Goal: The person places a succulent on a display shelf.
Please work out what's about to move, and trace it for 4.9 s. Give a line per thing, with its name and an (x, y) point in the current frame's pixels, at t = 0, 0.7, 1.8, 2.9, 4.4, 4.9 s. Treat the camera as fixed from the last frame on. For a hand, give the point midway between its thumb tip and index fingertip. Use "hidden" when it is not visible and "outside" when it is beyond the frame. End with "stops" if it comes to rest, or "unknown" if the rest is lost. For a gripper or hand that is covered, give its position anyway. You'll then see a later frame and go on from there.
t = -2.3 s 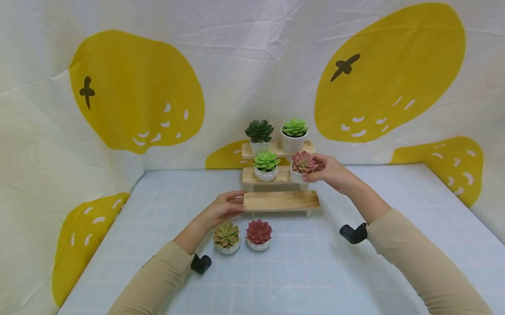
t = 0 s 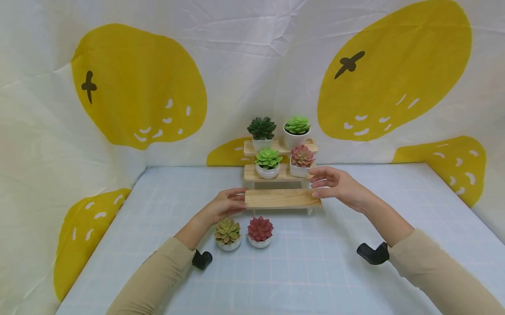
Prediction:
dark red succulent in round white pot: (260, 232) (260, 232) (260, 232) (262, 233) (269, 195) (269, 193)
right hand: (311, 185) (273, 222) (258, 235) (261, 236) (269, 197) (269, 194)

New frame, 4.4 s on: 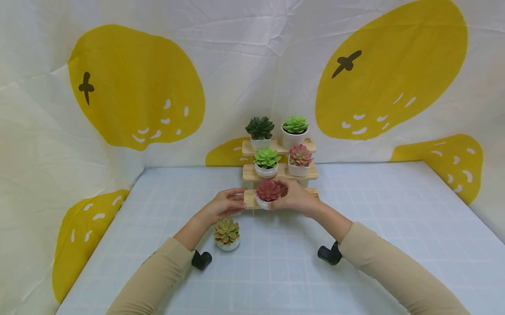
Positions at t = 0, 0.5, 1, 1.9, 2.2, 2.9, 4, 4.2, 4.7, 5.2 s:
yellow-green succulent in round white pot: (226, 234) (226, 234) (226, 234) (226, 234) (226, 234) (226, 234) (226, 235) (227, 235) (236, 237) (248, 239)
right hand: (268, 197) (268, 194) (270, 193) (284, 205) (278, 214) (251, 230) (228, 240) (228, 240) (235, 241) (247, 243)

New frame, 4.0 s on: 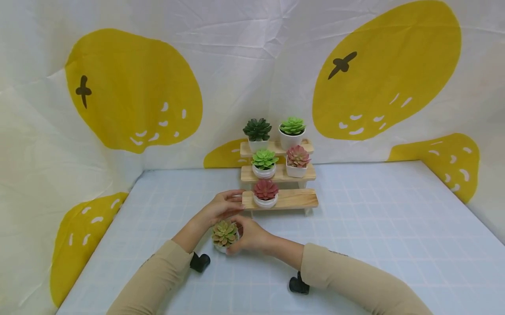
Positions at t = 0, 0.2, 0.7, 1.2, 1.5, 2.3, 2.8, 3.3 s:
yellow-green succulent in round white pot: (225, 236) (226, 237) (235, 238) (247, 240) (259, 240) (286, 221) (293, 205) (295, 194)
right hand: (226, 241) (226, 241) (234, 243) (246, 244) (257, 243) (285, 224) (293, 206) (294, 195)

